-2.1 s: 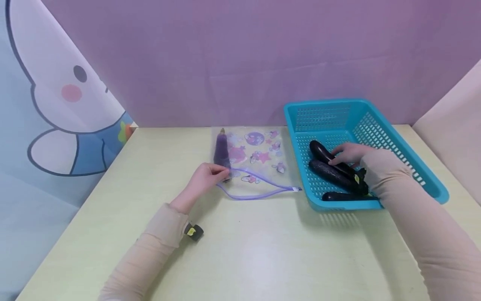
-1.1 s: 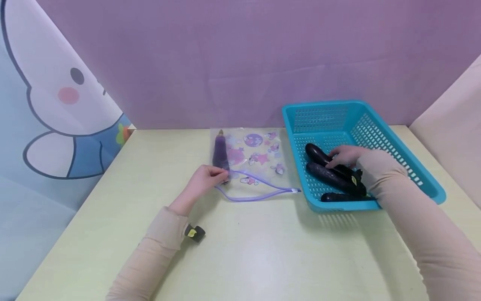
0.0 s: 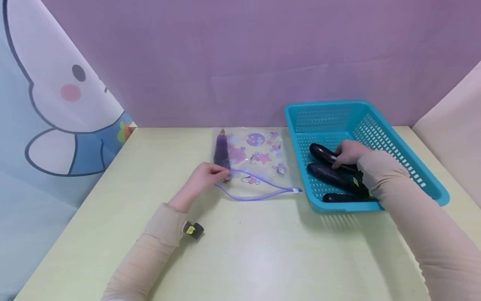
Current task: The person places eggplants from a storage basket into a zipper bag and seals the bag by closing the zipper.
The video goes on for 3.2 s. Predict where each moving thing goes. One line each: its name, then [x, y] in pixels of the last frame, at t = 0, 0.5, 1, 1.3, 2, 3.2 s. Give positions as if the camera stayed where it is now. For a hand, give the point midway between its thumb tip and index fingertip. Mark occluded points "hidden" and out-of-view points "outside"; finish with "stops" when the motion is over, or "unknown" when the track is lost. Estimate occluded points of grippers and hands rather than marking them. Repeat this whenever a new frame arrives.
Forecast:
eggplant with pale purple stem: [334, 160] [341, 149] [344, 141] [343, 141] [338, 141] hidden
right hand: [334, 159] [338, 147] [343, 135] [342, 133] [340, 131] unknown

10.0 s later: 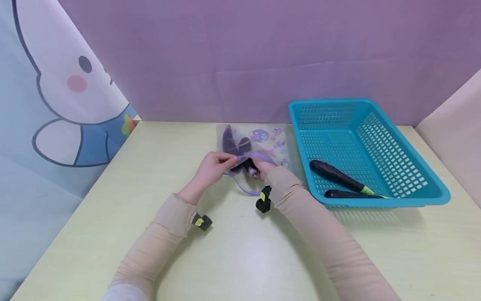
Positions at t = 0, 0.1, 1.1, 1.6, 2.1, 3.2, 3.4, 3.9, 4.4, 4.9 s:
eggplant with pale purple stem: [247, 159] [247, 158] [246, 155] [244, 153] [244, 152] [243, 149] stops

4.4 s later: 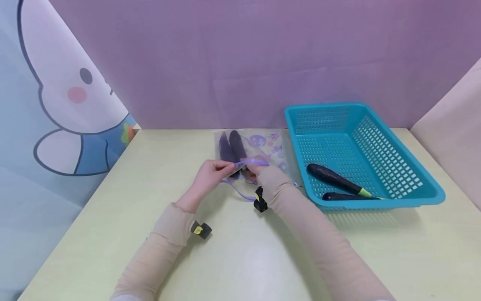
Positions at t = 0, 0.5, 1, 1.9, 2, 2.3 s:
right hand: [241, 163] [237, 171] [237, 172] [240, 183] [240, 181] [244, 174]

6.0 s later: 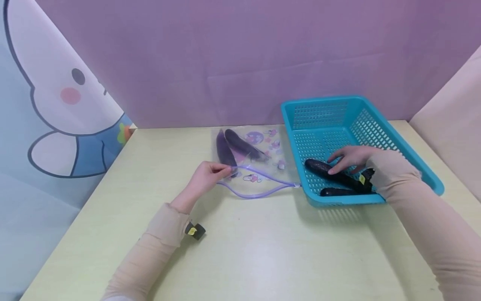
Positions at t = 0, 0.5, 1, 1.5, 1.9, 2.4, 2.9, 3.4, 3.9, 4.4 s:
eggplant with bright green stem: [335, 176] [335, 175] [335, 175] [334, 175] [335, 175] [335, 175] [335, 175] [335, 173] [334, 169] [333, 165]

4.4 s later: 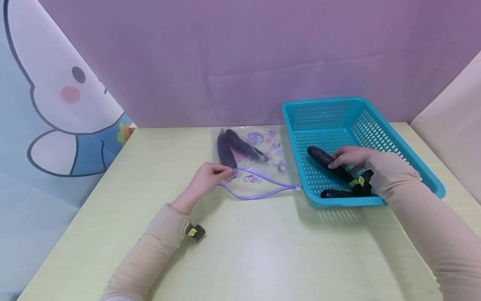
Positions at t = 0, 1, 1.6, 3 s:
eggplant with bright green stem: [334, 166] [332, 158] [331, 152] hidden
right hand: [329, 163] [331, 150] [330, 144] unknown

